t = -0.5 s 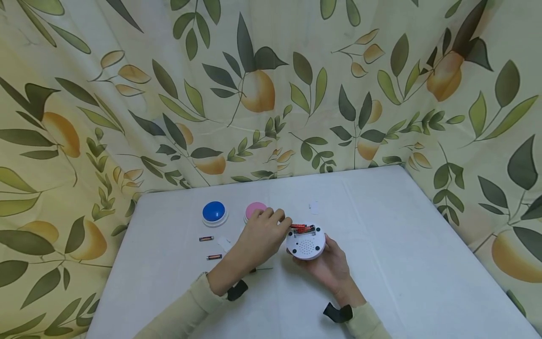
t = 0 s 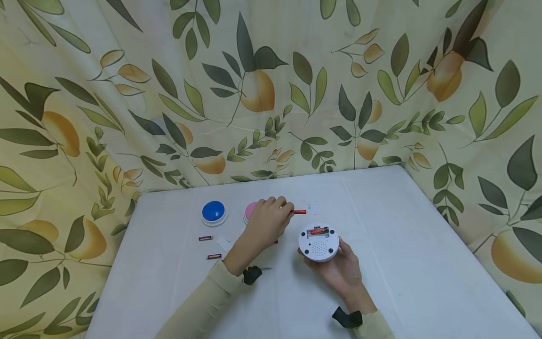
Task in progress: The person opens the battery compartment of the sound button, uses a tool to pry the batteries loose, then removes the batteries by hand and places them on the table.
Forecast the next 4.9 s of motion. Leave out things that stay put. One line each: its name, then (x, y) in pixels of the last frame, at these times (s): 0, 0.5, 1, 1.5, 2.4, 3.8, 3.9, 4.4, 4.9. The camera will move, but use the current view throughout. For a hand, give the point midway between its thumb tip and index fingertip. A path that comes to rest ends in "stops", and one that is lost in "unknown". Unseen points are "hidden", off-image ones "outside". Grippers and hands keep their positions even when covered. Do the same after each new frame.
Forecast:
left hand: (302, 213) (306, 211) (306, 212) (307, 213) (306, 208) (319, 227) stops
right hand: (337, 230) (339, 233) (338, 233) (338, 233) (337, 233) (328, 231) stops

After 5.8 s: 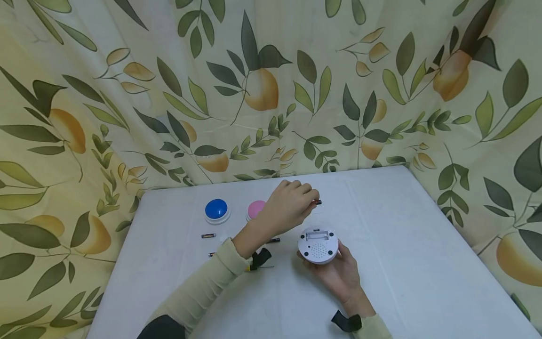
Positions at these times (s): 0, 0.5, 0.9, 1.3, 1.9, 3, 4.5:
green and white sound button: (318, 245) (316, 245) (318, 245) (320, 247) (324, 246) (323, 245) (314, 234)
red battery: (316, 202) (314, 188) (313, 184) (311, 183) (309, 196) (306, 202) (302, 201)
left hand: (325, 202) (323, 187) (324, 185) (323, 184) (319, 196) (316, 201) (266, 201)
right hand: (336, 234) (334, 234) (335, 235) (338, 236) (342, 235) (344, 234) (320, 232)

